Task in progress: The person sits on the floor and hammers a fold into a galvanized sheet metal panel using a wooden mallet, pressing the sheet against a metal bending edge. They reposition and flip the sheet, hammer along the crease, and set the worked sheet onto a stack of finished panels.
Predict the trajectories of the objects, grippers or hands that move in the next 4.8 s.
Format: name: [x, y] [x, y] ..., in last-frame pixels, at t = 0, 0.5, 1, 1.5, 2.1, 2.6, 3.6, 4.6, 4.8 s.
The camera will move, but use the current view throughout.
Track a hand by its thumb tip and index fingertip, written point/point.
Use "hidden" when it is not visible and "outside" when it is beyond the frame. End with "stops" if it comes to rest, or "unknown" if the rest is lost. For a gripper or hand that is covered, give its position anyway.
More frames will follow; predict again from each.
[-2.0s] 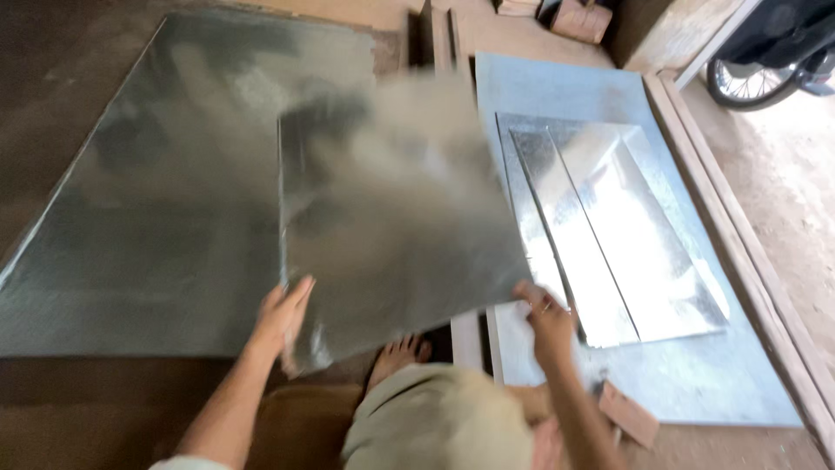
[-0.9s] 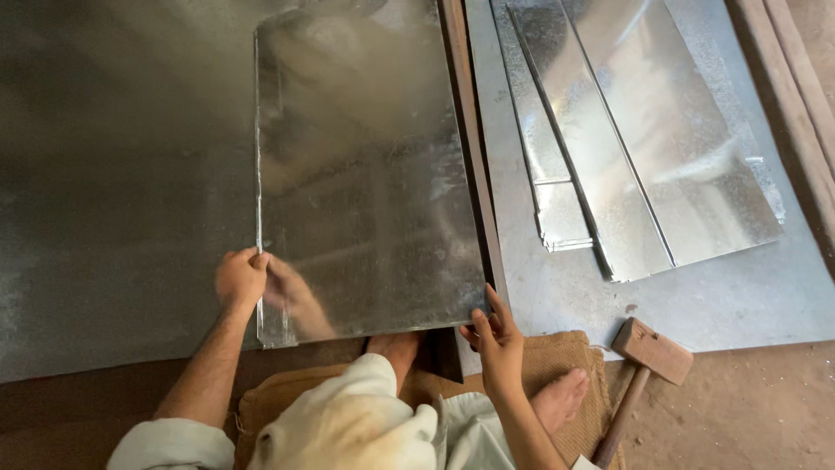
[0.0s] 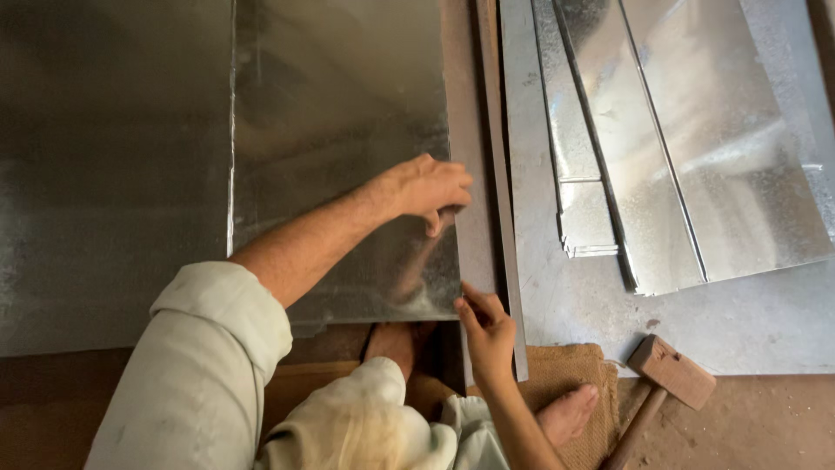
small galvanized sheet metal panel: [342, 144] [340, 184] [338, 194] [338, 192] [341, 181] [338, 143] stops
wooden mallet: [665, 384] [665, 386] [510, 320] [531, 306] [610, 326] [507, 183] [497, 75] [602, 69] [547, 88]
left hand: [437, 236]/[455, 209] [443, 227]/[456, 204] [447, 223]/[457, 203] [448, 212]/[455, 202] [439, 221]/[445, 203] [458, 156]/[419, 115] [446, 150]/[437, 130] [447, 157]/[435, 134] [450, 157]/[435, 132]
right hand: [462, 304]/[465, 286] [627, 422]/[643, 436] [512, 404]/[513, 406] [535, 399]/[544, 399] [558, 397]/[539, 417] [514, 246]/[512, 247] [504, 155]/[508, 143] [514, 140]/[516, 156] [515, 152]/[509, 173]

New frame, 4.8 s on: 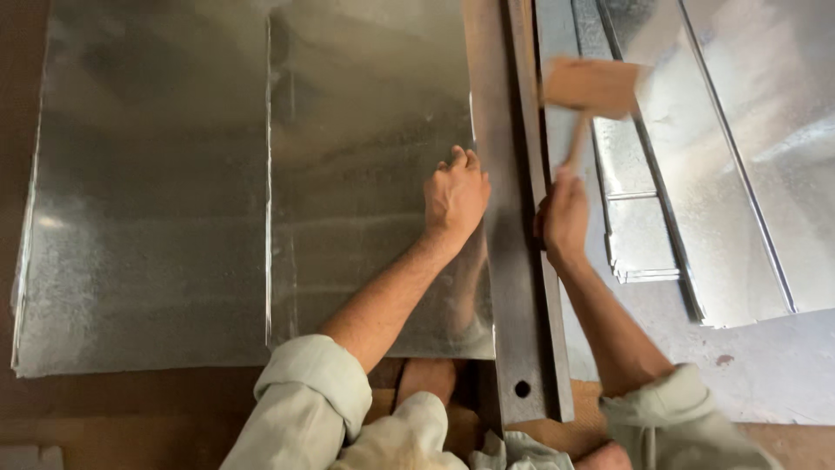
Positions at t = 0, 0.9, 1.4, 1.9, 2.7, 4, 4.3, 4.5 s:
small galvanized sheet metal panel: [372, 163] [371, 202] [370, 200] [370, 196] [372, 220] [375, 217] [378, 223] [375, 214]
wooden mallet: [588, 102] [557, 329] [642, 105] [569, 138] [536, 277] [586, 198] [633, 167] [632, 138]
left hand: [483, 177]/[467, 152] [490, 232]/[458, 181] [498, 234]/[450, 190] [492, 230]/[450, 191] [456, 216]/[454, 189] [472, 225]/[464, 189] [480, 232]/[460, 191] [489, 243]/[460, 187]
right hand: [555, 170]/[549, 191] [571, 426]/[576, 433] [574, 216]/[571, 221] [544, 236]/[551, 253] [563, 361]/[568, 361] [563, 287]/[554, 298] [570, 245]/[560, 258] [571, 217]/[558, 237]

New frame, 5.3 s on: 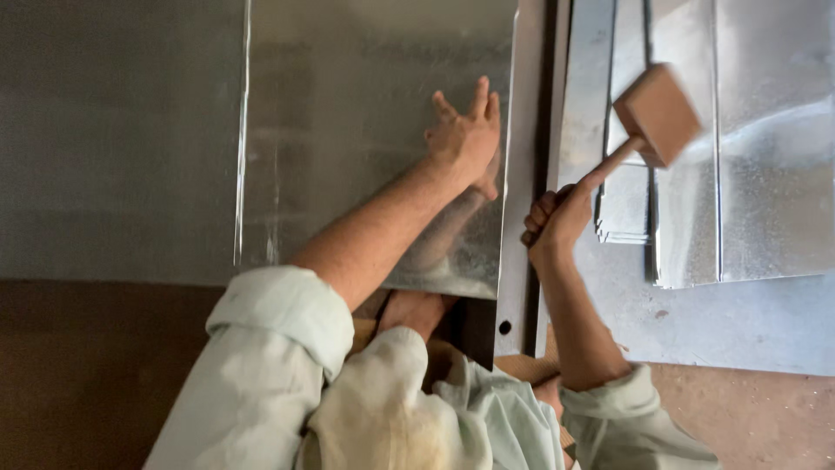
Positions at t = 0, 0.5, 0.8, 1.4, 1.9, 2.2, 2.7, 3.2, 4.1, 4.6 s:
small galvanized sheet metal panel: [373, 133] [373, 148] [373, 145] [368, 153] [369, 153] [369, 157] [365, 160] [371, 150] [374, 79] [383, 61]
wooden mallet: [647, 128] [633, 160] [597, 159] [618, 210] [553, 241] [593, 257] [594, 288] [599, 222] [577, 39] outside
left hand: [489, 204]/[488, 92] [486, 206]/[488, 96] [483, 205]/[488, 96] [500, 199]/[509, 99] [497, 197]/[510, 126] [534, 209]/[549, 120] [500, 205]/[517, 116] [481, 209]/[488, 96] outside [509, 9]/outside
right hand: [594, 175]/[559, 211] [589, 209]/[553, 242] [583, 227]/[549, 256] [588, 266]/[552, 291] [577, 309]/[545, 331] [578, 325]/[543, 344] [567, 350]/[541, 374] [562, 290]/[542, 315] [549, 109]/[546, 129] [550, 7]/[546, 40]

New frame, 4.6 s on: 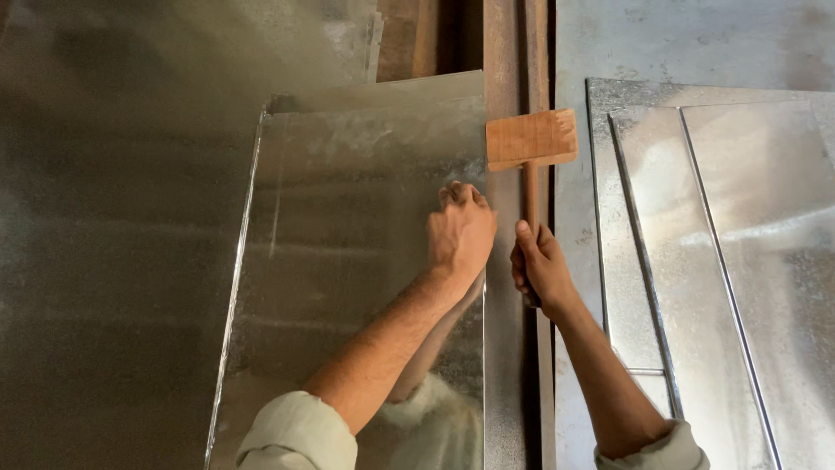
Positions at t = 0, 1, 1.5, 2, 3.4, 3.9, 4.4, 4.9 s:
wooden mallet: [531, 154] [535, 195] [553, 139] [614, 53] [584, 148] [622, 256] [630, 269] [618, 211]
left hand: [486, 215]/[468, 197] [496, 183]/[461, 133] [488, 186]/[471, 144] [484, 187]/[470, 147] [464, 178]/[459, 166] [471, 177]/[461, 165] [465, 179]/[461, 168] [472, 182]/[464, 168]
right hand: [524, 220]/[526, 245] [478, 270]/[499, 280] [520, 215]/[530, 229] [561, 169]/[557, 189] [548, 249]/[553, 267] [560, 338]/[562, 352] [563, 337]/[549, 353] [560, 280]/[548, 298]

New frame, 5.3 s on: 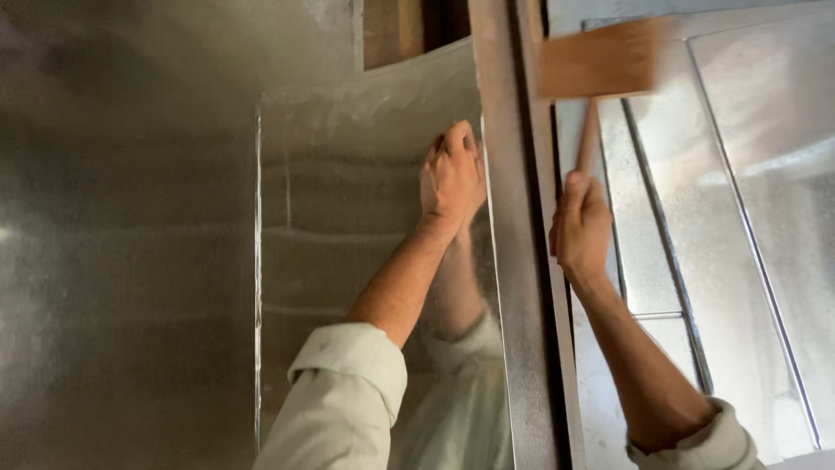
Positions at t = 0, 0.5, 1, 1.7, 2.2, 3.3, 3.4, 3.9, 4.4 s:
small galvanized sheet metal panel: [370, 255] [357, 260] [327, 285] [337, 290] [326, 282] [324, 251] [327, 250] [331, 284] [358, 336]
wooden mallet: [600, 78] [625, 83] [591, 257] [575, 179] [582, 136] [612, 58] [598, 50] [624, 108] [613, 377]
left hand: [472, 149]/[465, 132] [477, 153]/[469, 123] [479, 147]/[480, 119] [488, 146]/[488, 125] [486, 146]/[483, 124] [483, 151]/[482, 128] [484, 152]/[482, 130] [479, 137]/[477, 133] [278, 356]/[254, 360]
right hand: [562, 182]/[556, 202] [607, 170]/[586, 215] [595, 330]/[569, 366] [583, 252]/[568, 292] [589, 205]/[570, 243] [575, 117]/[550, 161] [569, 109]/[550, 156] [565, 180]/[549, 218] [537, 409]/[528, 436]

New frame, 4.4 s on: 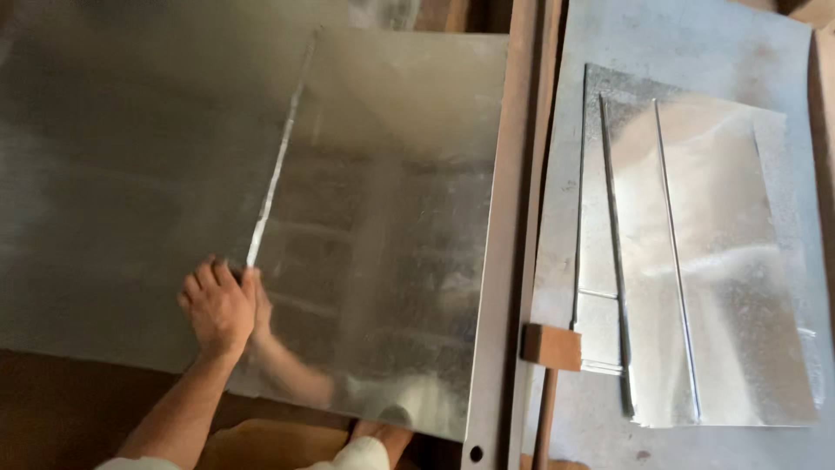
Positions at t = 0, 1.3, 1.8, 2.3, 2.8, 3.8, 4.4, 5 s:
small galvanized sheet metal panel: [376, 219] [743, 298] stops
large galvanized sheet metal panel: [144, 163] [144, 163] [144, 163] [176, 213] [199, 150] [323, 192] stops
left hand: [258, 266]/[233, 264] [540, 289]/[543, 276] [254, 355]/[257, 355] [223, 353]/[227, 363] [194, 328]/[209, 340] [232, 388]/[240, 401] [215, 384]/[221, 407] [224, 373]/[234, 383]
right hand: [483, 373]/[470, 397] outside [407, 395]/[396, 394] [337, 370]/[330, 367] [297, 344]/[308, 358] [482, 417]/[502, 440] [474, 429]/[483, 430] [473, 427]/[486, 403]

